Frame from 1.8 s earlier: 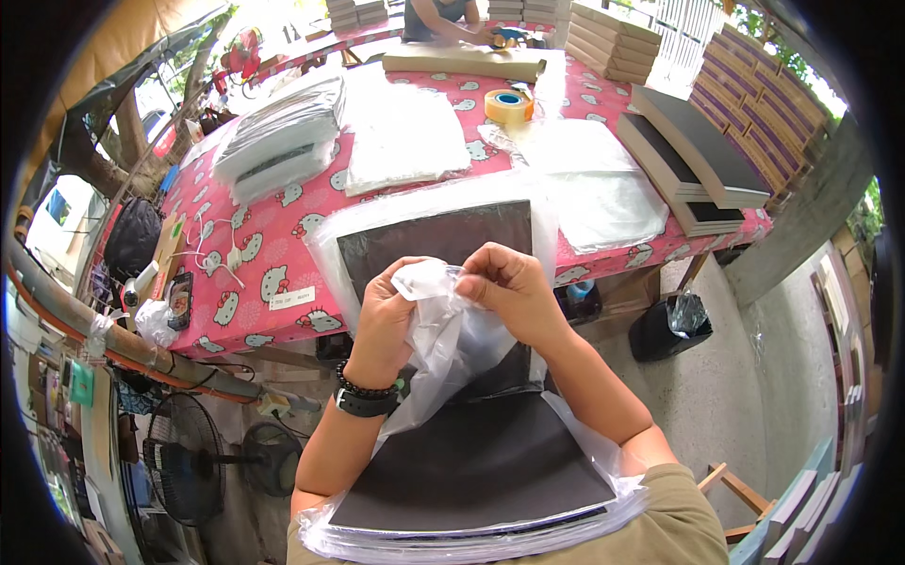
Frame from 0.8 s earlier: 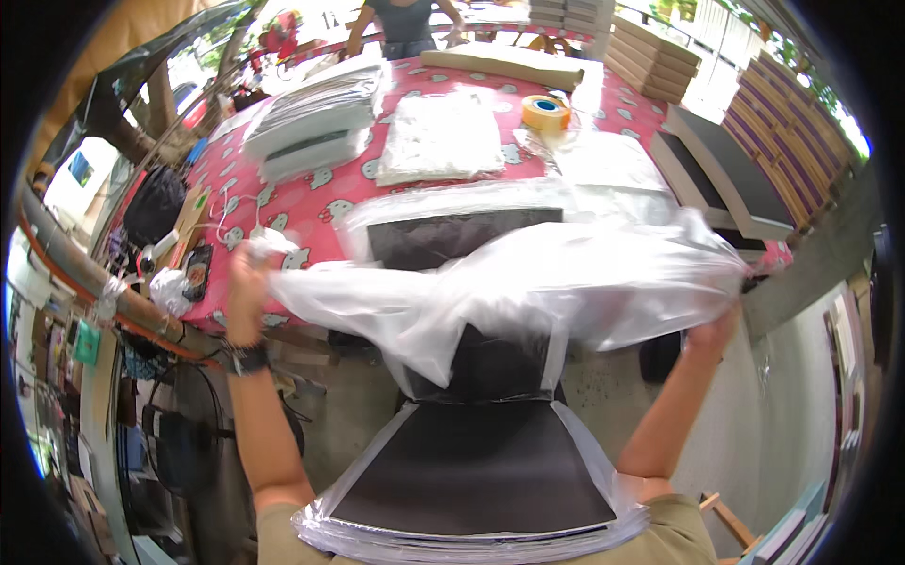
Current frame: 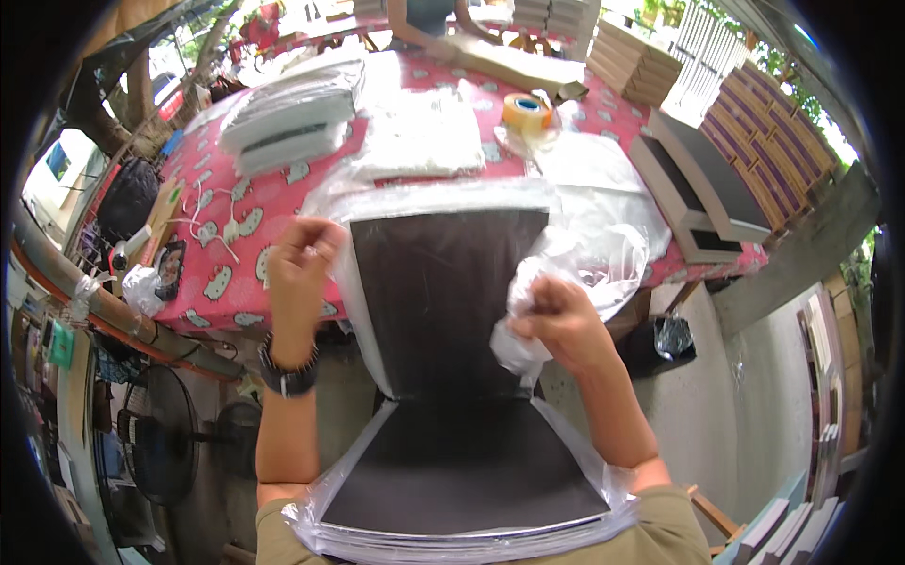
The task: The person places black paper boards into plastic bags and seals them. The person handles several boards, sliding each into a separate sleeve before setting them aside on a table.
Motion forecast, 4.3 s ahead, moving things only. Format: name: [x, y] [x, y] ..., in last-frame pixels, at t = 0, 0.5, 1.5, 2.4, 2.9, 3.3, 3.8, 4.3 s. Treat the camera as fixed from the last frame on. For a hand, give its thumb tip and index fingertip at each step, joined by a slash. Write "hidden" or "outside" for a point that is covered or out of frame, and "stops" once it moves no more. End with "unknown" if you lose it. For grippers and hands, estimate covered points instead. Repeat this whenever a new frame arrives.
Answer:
clear plastic bag: [566, 290] [488, 323] [460, 383] [420, 381] [411, 378] [424, 367] [455, 242] [463, 359]
left hand: [339, 236]/[336, 229] [428, 296]/[426, 300] [381, 363]/[429, 350] [270, 313]/[289, 279] [284, 301]/[309, 290] [299, 343]/[331, 320] [356, 240]/[358, 206] [353, 360]/[350, 352]
right hand: [518, 325]/[524, 302] [496, 301]/[500, 288] [537, 378]/[516, 371] [551, 447]/[533, 443] [568, 441]/[539, 435] [592, 390]/[564, 379] [557, 241]/[562, 204] [573, 334]/[575, 329]

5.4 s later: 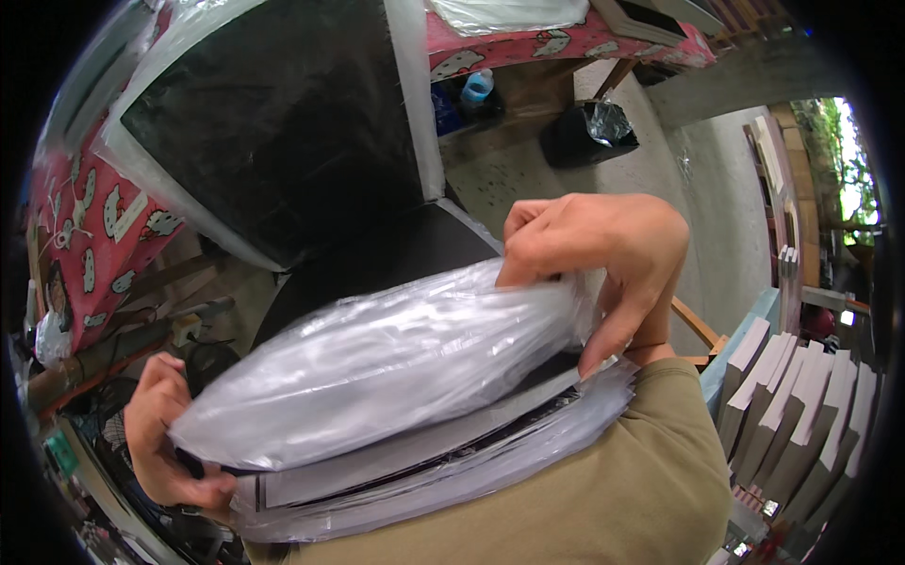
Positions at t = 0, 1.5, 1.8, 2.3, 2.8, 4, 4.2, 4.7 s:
clear plastic bag: [389, 367] [262, 117] [351, 227] [427, 332] [419, 323] [309, 147] [322, 144] [314, 119]
stack of plastic-sleeved black boards: [410, 424] [386, 330] [414, 329] [438, 350] [431, 334] [321, 147] [329, 140] [332, 103]
left hand: [239, 485]/[184, 426] [125, 210]/[133, 192] [247, 272]/[254, 262] [284, 262]/[283, 261] [278, 257]/[267, 255] [265, 220]/[239, 220] [292, 257]/[272, 256] [204, 99]/[189, 91]
right hand: [587, 363]/[514, 304] [444, 21]/[421, 24] [468, 167]/[457, 159] [435, 179]/[433, 174] [443, 192]/[446, 172] [395, 141]/[401, 114] [420, 194]/[427, 176] outside

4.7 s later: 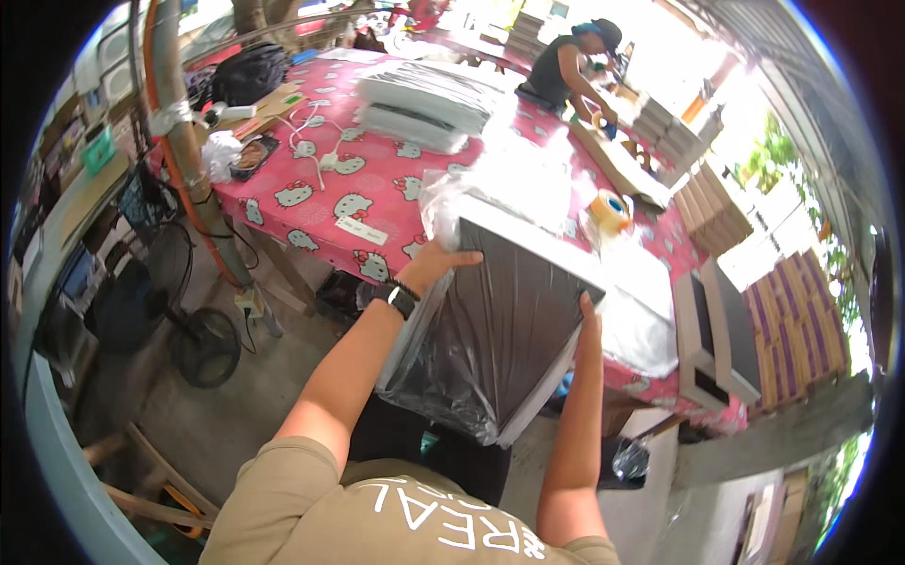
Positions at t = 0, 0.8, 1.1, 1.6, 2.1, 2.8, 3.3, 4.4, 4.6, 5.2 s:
clear plastic bag: [495, 328] [593, 196] [550, 232] [563, 184] [564, 187] [499, 104] [444, 75] [433, 81] stops
clear plastic bag: [443, 195] [443, 195] [443, 195] [443, 195] [443, 195] [443, 195] [443, 195] [345, 123] [350, 157] [489, 249]
stack of plastic-sleeved black boards: [502, 325] [590, 197] [548, 233] [563, 180] [568, 178] [498, 94] [440, 81] [427, 90] stops
left hand: [476, 257]/[459, 229] [556, 113]/[541, 55] [519, 120]/[518, 119] [506, 152]/[498, 135] [515, 177]/[489, 125] [447, 108]/[438, 114] [386, 66]/[374, 76] [354, 126]/[351, 125] [368, 166]/[367, 157] [520, 192]/[530, 185]
right hand: [580, 298]/[581, 290] [751, 234]/[736, 204] [664, 199]/[659, 196] [627, 244]/[639, 224] [647, 265]/[650, 248] [561, 131]/[551, 144] [470, 79]/[466, 92] [488, 132]/[489, 135] [470, 185]/[467, 186] [533, 223]/[540, 209]

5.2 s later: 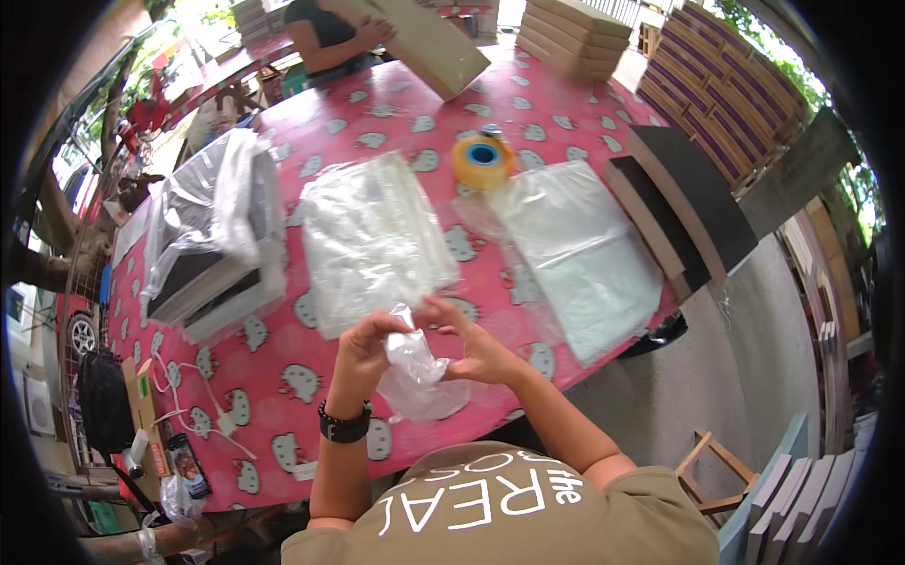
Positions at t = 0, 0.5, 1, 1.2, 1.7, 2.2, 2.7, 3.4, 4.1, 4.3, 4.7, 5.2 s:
clear plastic bag: [419, 374] [630, 228] [645, 199] [658, 215] [669, 235] [701, 258] [656, 221] [643, 249] [589, 252] stops
stack of bare black boards: [696, 191] [696, 191] [696, 191] [696, 191] [696, 191] [696, 191] [696, 191] [696, 191] [682, 218] [680, 224] [671, 267] [563, 256]
left hand: [396, 337]/[398, 320] [494, 237]/[491, 245] [578, 215]/[537, 174] [582, 240]/[572, 231] [623, 323]/[621, 308] [616, 255]/[613, 228] [555, 155]/[553, 128] [613, 246]/[611, 223] [636, 192]/[627, 201] [650, 214]/[642, 226] [648, 253]/[654, 264] [526, 300]/[516, 279]
right hand: [438, 350]/[431, 319] [611, 241]/[597, 230] [619, 216]/[605, 214] [642, 206]/[627, 201] [670, 219]/[655, 213] [682, 251]/[668, 246] [649, 276]/[632, 266] [739, 305]/[734, 299] [734, 302]/[724, 297] [723, 284]/[715, 278] [729, 291]/[712, 288] [660, 297]/[648, 264]

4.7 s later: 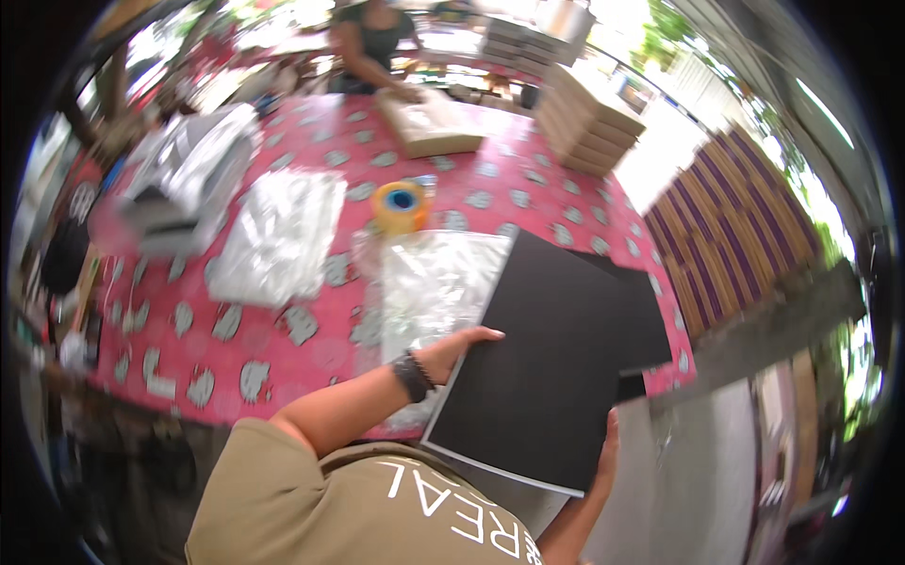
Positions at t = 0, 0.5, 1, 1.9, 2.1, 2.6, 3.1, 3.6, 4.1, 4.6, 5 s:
stack of bare black boards: [534, 364] [366, 302] [207, 301] [172, 307] [177, 309] [179, 315] [172, 308] [153, 303] [182, 301] [183, 295] [194, 290]
left hand: [494, 337]/[506, 354] [297, 319]/[314, 303] [163, 379]/[163, 338] [148, 373]/[136, 346] [147, 370]/[138, 344] [151, 375]/[143, 352] [153, 373]/[139, 349] [152, 370]/[139, 340] [151, 362]/[138, 329] [149, 367]/[138, 326] [154, 365]/[137, 318]
right hand: [608, 415]/[592, 406] [455, 380]/[474, 345] [266, 354]/[278, 303] [211, 336]/[225, 303] [216, 341]/[236, 300] [219, 347]/[235, 303] [213, 331]/[244, 277] [170, 262]/[197, 191] [245, 291]/[270, 239] [236, 308]/[270, 252] [268, 301]/[282, 251]

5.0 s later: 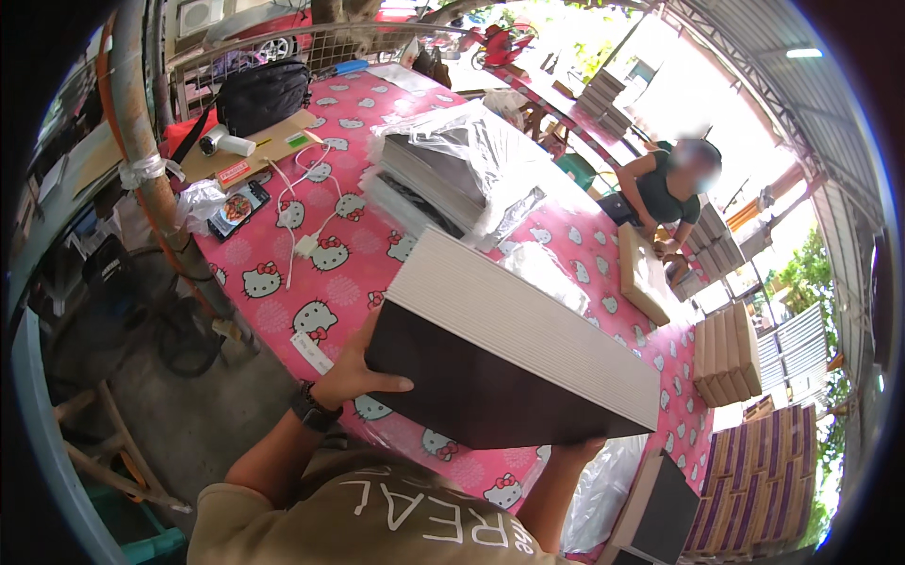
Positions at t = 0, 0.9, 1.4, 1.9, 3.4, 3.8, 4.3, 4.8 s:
stack of bare black boards: [506, 356] [507, 359] [475, 354] [401, 341] [463, 339] [555, 404] [528, 419] [426, 364]
left hand: [409, 387]/[401, 308] [403, 388]/[408, 319] [355, 390]/[379, 367] [380, 387]/[402, 353] [386, 327]/[385, 261] [504, 505]/[566, 369] [560, 490]/[601, 396] [377, 282]/[373, 274]
right hand: [597, 443]/[600, 394] [593, 438]/[599, 397] [582, 431]/[586, 392] [478, 431]/[557, 337] [455, 435]/[476, 402] [443, 404]/[461, 380] [423, 422]/[441, 402] [472, 473]/[487, 444]

